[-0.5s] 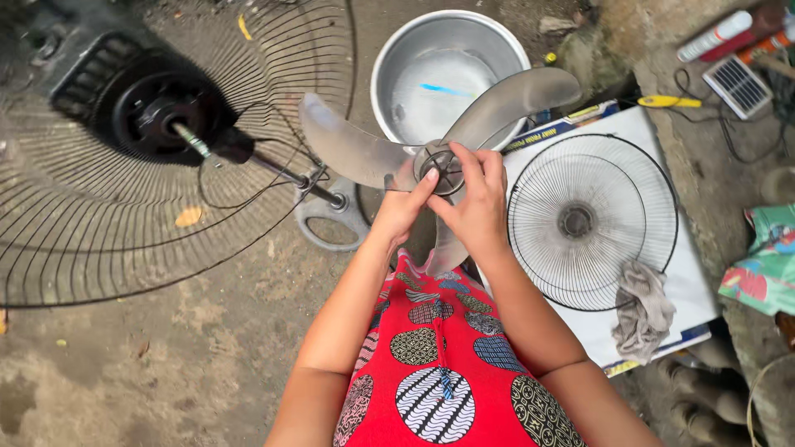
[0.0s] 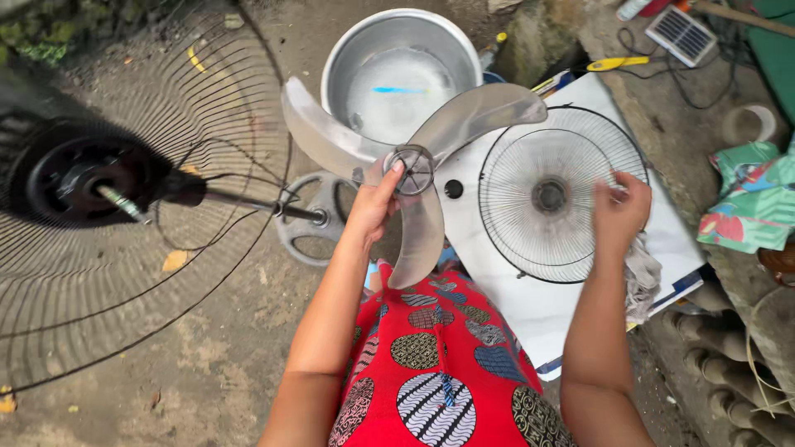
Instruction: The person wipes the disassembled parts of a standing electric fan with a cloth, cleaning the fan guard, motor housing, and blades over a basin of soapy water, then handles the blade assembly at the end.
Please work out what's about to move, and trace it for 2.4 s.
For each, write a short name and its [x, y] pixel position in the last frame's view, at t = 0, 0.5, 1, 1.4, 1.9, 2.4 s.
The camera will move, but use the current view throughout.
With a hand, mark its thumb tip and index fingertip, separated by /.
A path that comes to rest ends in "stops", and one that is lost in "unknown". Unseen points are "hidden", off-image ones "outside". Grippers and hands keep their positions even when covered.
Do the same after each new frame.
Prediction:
translucent three-blade fan propeller: [409, 170] [451, 174] [447, 167] [479, 165] [460, 157] [466, 160]
grey cleaning cloth: [641, 281] [613, 265] [655, 227] [573, 188] [572, 316] [589, 365]
left hand: [401, 165]/[406, 154] [446, 164]/[445, 158] [455, 159]/[444, 150] [489, 160]/[478, 149] [470, 148]/[460, 140] [476, 153]/[470, 146]
right hand: [596, 185]/[614, 176] [580, 285]/[620, 264] [638, 230]/[652, 216] [595, 166]/[607, 163] [589, 352]/[606, 358] [623, 346]/[623, 349]

